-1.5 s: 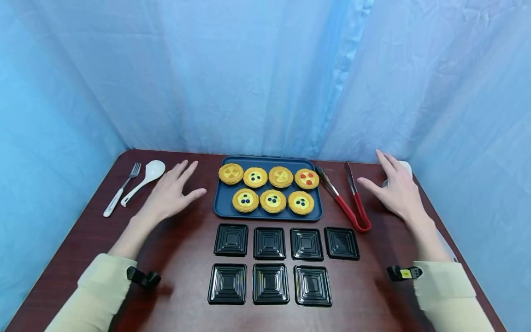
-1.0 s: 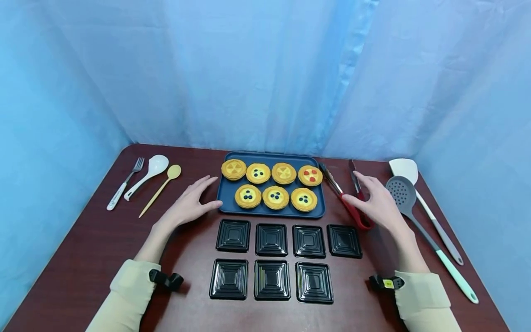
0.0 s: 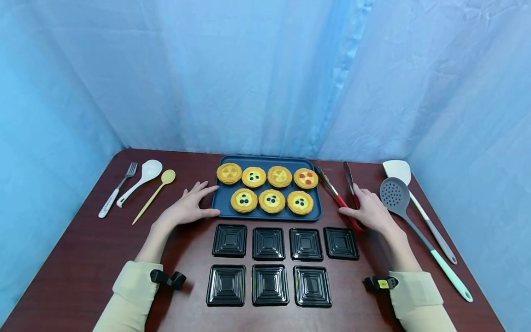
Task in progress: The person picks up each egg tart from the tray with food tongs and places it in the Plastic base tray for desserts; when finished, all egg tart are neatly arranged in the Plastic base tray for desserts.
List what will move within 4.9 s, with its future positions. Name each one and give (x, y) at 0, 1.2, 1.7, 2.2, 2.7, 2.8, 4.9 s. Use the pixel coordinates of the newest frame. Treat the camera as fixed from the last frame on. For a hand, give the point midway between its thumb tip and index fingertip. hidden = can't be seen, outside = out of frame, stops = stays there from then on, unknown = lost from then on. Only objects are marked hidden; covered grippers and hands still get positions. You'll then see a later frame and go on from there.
red-handled metal tongs: (345, 196) (356, 181) (352, 183) (347, 196) (342, 205) (341, 205) (336, 208)
right hand: (350, 194) (363, 185) (361, 187) (354, 200) (350, 209) (349, 210) (345, 211)

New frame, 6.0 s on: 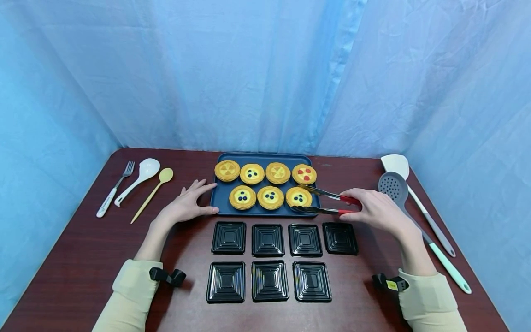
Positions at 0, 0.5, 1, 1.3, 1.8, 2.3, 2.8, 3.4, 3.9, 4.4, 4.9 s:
red-handled metal tongs: (334, 204) (334, 203) (330, 200) (309, 203) (270, 218) (267, 224) stops
egg tart with three blueberries: (299, 198) (299, 198) (292, 194) (268, 199) (230, 224) (228, 231) stops
right hand: (344, 207) (344, 206) (340, 203) (317, 205) (282, 219) (279, 225) stops

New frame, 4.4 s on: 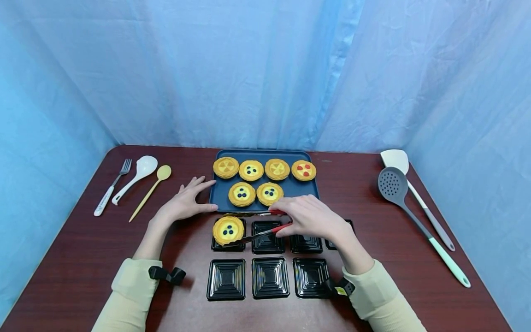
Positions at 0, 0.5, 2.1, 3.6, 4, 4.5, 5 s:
red-handled metal tongs: (266, 223) (267, 223) (310, 198) stops
right hand: (277, 224) (277, 224) (319, 199) stops

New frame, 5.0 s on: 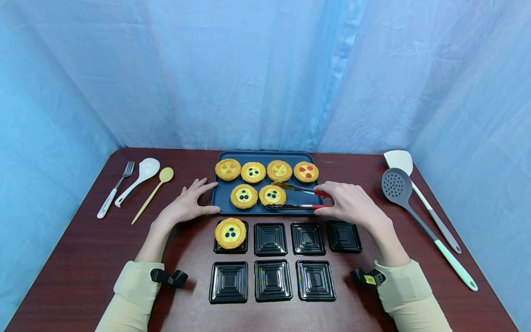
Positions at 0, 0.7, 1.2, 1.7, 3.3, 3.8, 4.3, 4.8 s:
red-handled metal tongs: (309, 200) (315, 200) (314, 218) (312, 227) (311, 228) (311, 228) (311, 228) (314, 214)
egg tart with three blueberries: (272, 196) (276, 195) (272, 220) (269, 232) stops
right hand: (318, 202) (324, 203) (324, 220) (321, 227) (321, 229) (320, 229) (321, 229) (322, 217)

